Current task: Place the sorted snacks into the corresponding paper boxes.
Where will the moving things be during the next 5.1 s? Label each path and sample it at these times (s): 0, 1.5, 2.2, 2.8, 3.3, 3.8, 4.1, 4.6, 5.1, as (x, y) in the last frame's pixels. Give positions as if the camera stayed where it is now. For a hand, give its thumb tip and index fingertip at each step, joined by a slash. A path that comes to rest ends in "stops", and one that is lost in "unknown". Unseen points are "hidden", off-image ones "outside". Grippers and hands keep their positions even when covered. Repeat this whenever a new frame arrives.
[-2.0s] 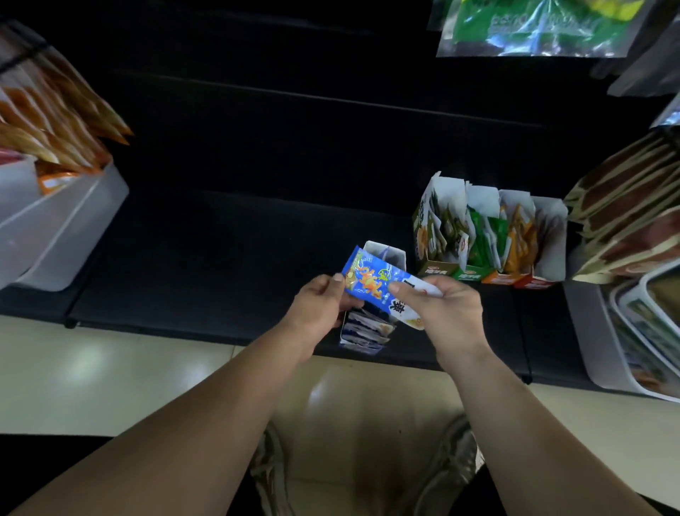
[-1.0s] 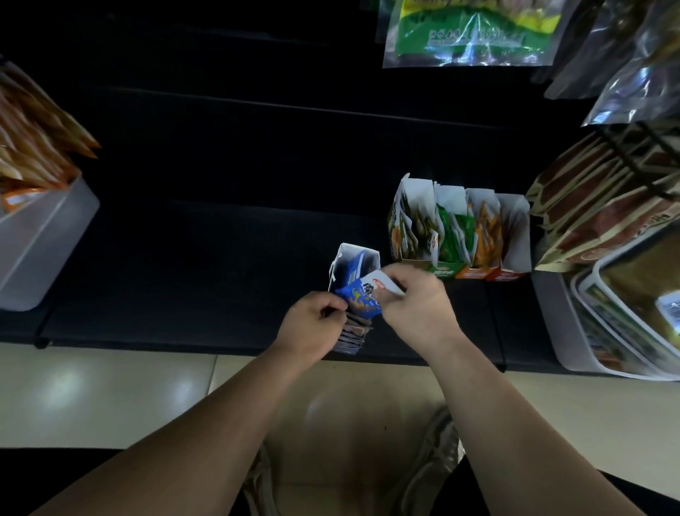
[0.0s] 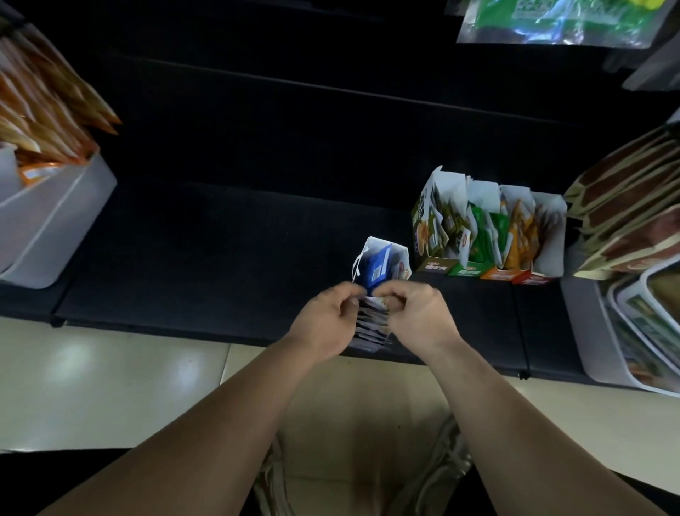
white paper box of blue snack packets: (375, 297) (376, 303) (379, 311) (371, 305) (369, 304) (369, 300) stops
blue and white snack packet: (377, 267) (344, 244) (396, 280) (405, 282) (385, 290) (371, 289) (368, 293) hidden hidden
left hand: (354, 299)/(367, 293) (320, 232)/(313, 226) (365, 297)/(372, 287) (370, 317)/(371, 315) (368, 314)/(367, 309) (348, 291)/(354, 307) (352, 295)/(351, 283) (351, 293)/(358, 301) (364, 270)/(358, 281)
right hand: (392, 307)/(371, 296) (385, 321)/(372, 314) (415, 284)/(423, 287) (419, 280)/(419, 267) (405, 286)/(394, 281) (390, 287)/(379, 285) (395, 301)/(370, 293) (382, 315)/(366, 308) (377, 311)/(372, 310)

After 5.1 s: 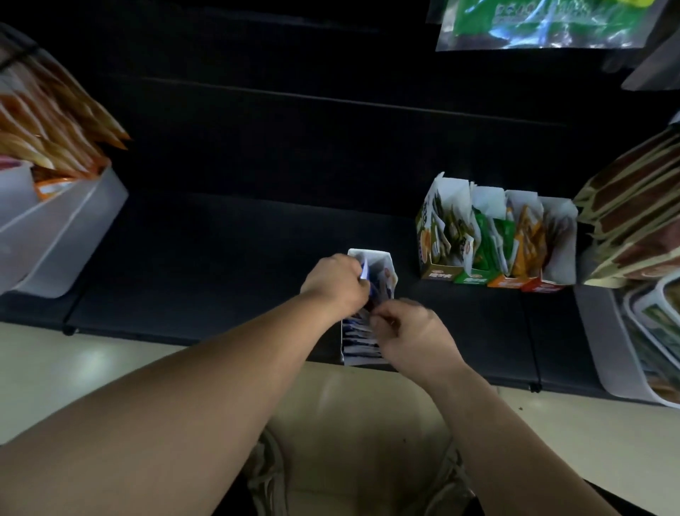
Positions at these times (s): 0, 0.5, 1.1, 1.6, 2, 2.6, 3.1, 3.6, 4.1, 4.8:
white paper box of blue snack packets: (369, 310) (368, 313) (357, 322) (364, 319) (364, 327) (363, 316) (360, 317) (355, 321) (335, 323) (349, 323)
blue and white snack packet: (363, 272) (348, 264) (382, 294) (396, 277) (379, 278) (356, 291) (356, 306) hidden hidden hidden
left hand: (363, 280)/(356, 290) (327, 270)/(322, 268) (357, 320)/(367, 280) (365, 322)/(367, 309) (367, 325)/(351, 289) (342, 292)/(348, 299) (348, 300)/(353, 314) (331, 324)/(338, 323) (307, 330)/(313, 332) (312, 308)/(329, 309)
right hand: (375, 321)/(370, 321) (392, 287)/(382, 301) (381, 305)/(379, 298) (400, 291)/(402, 293) (387, 296)/(388, 293) (378, 302)/(365, 292) (371, 325)/(349, 315) (377, 301)/(391, 295) (356, 299)/(369, 313) (363, 361)/(360, 314)

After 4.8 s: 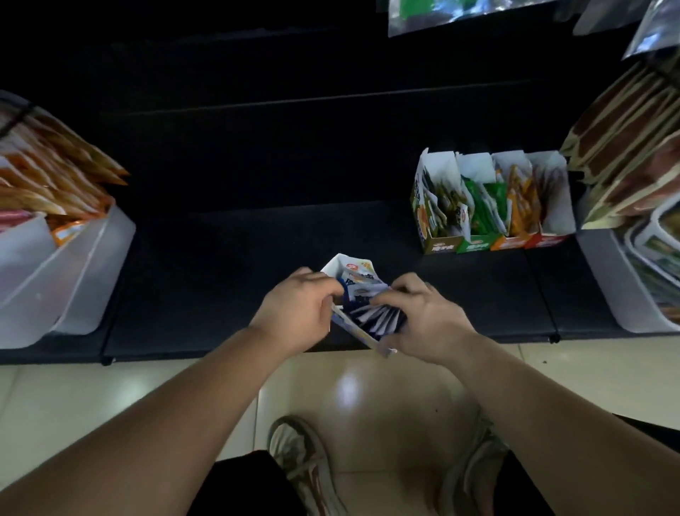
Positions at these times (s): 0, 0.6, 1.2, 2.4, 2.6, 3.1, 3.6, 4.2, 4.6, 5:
white paper box of blue snack packets: (361, 305) (353, 300) (353, 301) (359, 305) (356, 306) (359, 310) (368, 301) (367, 301) (366, 305) (370, 290)
blue and white snack packet: hidden hidden hidden hidden (344, 323) (337, 285) (321, 262) (329, 260) (350, 255) (356, 256)
left hand: (324, 298)/(340, 296) (316, 319)/(324, 327) (350, 339)/(343, 327) (352, 331)/(343, 321) (347, 334)/(344, 321) (315, 266)/(321, 269) (326, 288)/(329, 270) (336, 290)/(334, 284) (340, 282)/(341, 278) (343, 278)/(343, 272)
right hand: (381, 339)/(370, 296) (388, 310)/(374, 283) (387, 317)/(373, 291) (373, 302)/(388, 286) (370, 311)/(372, 288) (373, 307)/(371, 291) (368, 309)/(360, 283) (356, 314)/(346, 289) (372, 312)/(348, 310) (369, 332)/(345, 322)

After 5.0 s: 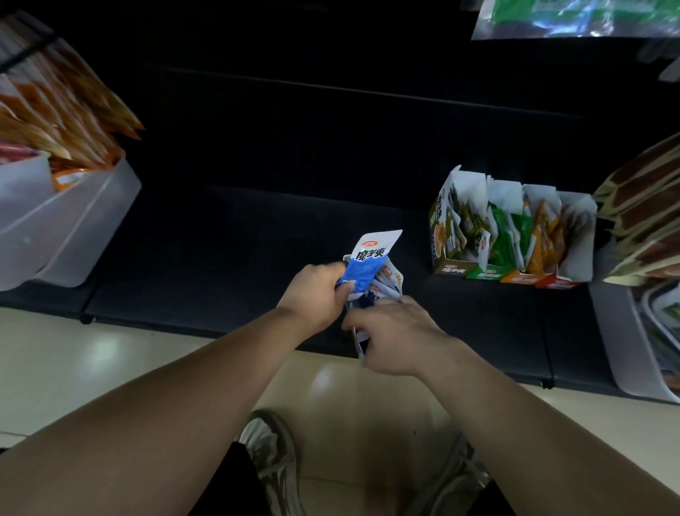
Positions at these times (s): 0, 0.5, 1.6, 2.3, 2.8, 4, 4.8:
white paper box of blue snack packets: (376, 302) (381, 322) (377, 318) (379, 319) (371, 304) (369, 315) (370, 317)
blue and white snack packet: (368, 263) (383, 275) (377, 297) (383, 296) (375, 289) (363, 292) hidden
left hand: (349, 283)/(351, 276) (368, 303)/(370, 305) (365, 316)/(352, 303) (383, 330)/(372, 313) (369, 316)/(364, 297) (354, 311)/(355, 322) (352, 313)/(362, 316)
right hand: (367, 346)/(344, 330) (384, 305)/(381, 296) (417, 312)/(397, 320) (403, 291)/(388, 285) (389, 299)/(374, 293) (380, 282)/(370, 284) (384, 264)/(385, 273)

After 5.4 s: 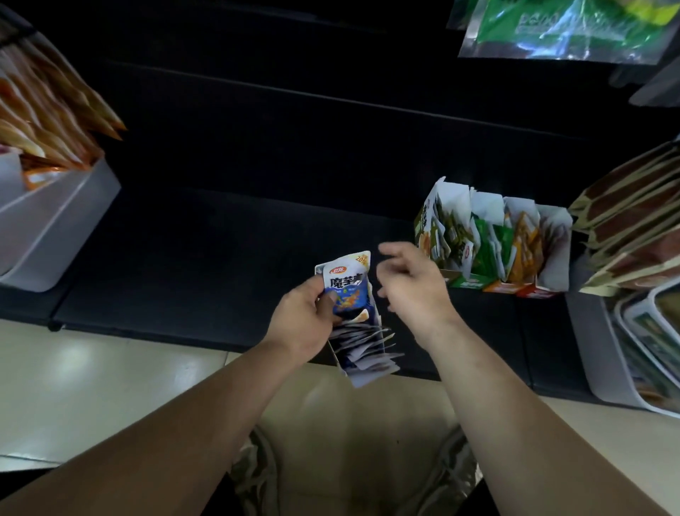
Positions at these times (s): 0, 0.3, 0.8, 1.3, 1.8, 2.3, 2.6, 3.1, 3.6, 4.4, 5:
blue and white snack packet: (346, 283) (351, 300) (349, 308) hidden hidden hidden hidden hidden hidden hidden hidden
pair of blue and white snack packets: hidden hidden (350, 286) (342, 287) (347, 282) (407, 257) (402, 268) (360, 261) (360, 266) (354, 249) (363, 264)
left hand: (329, 294)/(342, 284) (329, 313)/(341, 303) (346, 312)/(337, 323) (340, 313)/(337, 323) (371, 353)/(348, 308) (387, 372)/(354, 312) (361, 357)/(348, 313) (341, 306)/(332, 313) (349, 305)/(333, 254) (316, 258)/(329, 258) (326, 287)/(329, 273)
right hand: (381, 261)/(373, 249) (365, 289)/(360, 289) (379, 315)/(352, 311) (352, 292)/(362, 287) (367, 272)/(374, 275) (439, 249)/(443, 248) (427, 261)/(432, 262) (397, 250)/(400, 248) (383, 263)/(392, 260) (383, 243)/(388, 245) (368, 264)/(375, 260)

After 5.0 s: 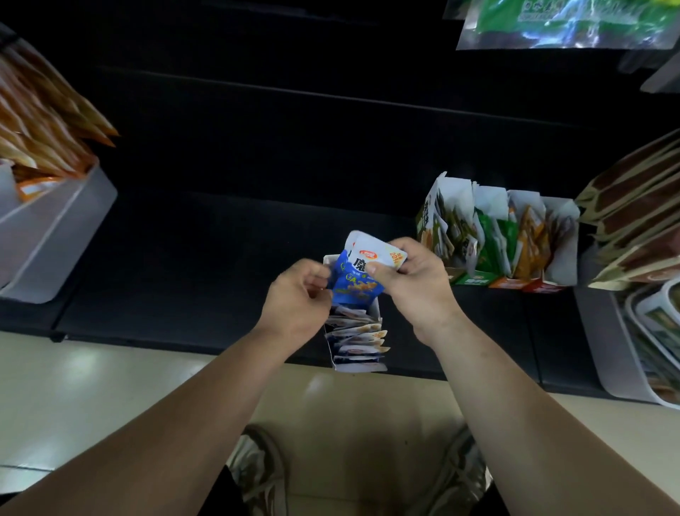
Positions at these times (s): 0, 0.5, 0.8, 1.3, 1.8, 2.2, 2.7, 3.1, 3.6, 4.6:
pair of blue and white snack packets: (364, 267) (350, 296) hidden hidden hidden hidden hidden hidden hidden hidden
blue and white snack packet: hidden hidden (345, 283) (345, 283) (335, 288) (341, 280) (343, 283) (370, 278) (384, 260) (365, 235)
left hand: (327, 290)/(330, 276) (347, 302)/(351, 281) (348, 296)/(343, 312) (344, 303)/(341, 309) (331, 312)/(337, 304) (336, 314)/(343, 303) (357, 320)/(345, 298) (354, 302)/(351, 313) (360, 294)/(355, 298) (360, 279)/(364, 291)
right hand: (370, 266)/(376, 262) (345, 302)/(342, 299) (371, 277)/(353, 271) (359, 268)/(351, 265) (334, 275)/(337, 280) (346, 290)/(343, 294) (351, 295)/(346, 298) (376, 266)/(367, 261) (394, 235)/(387, 219) (394, 241)/(393, 251)

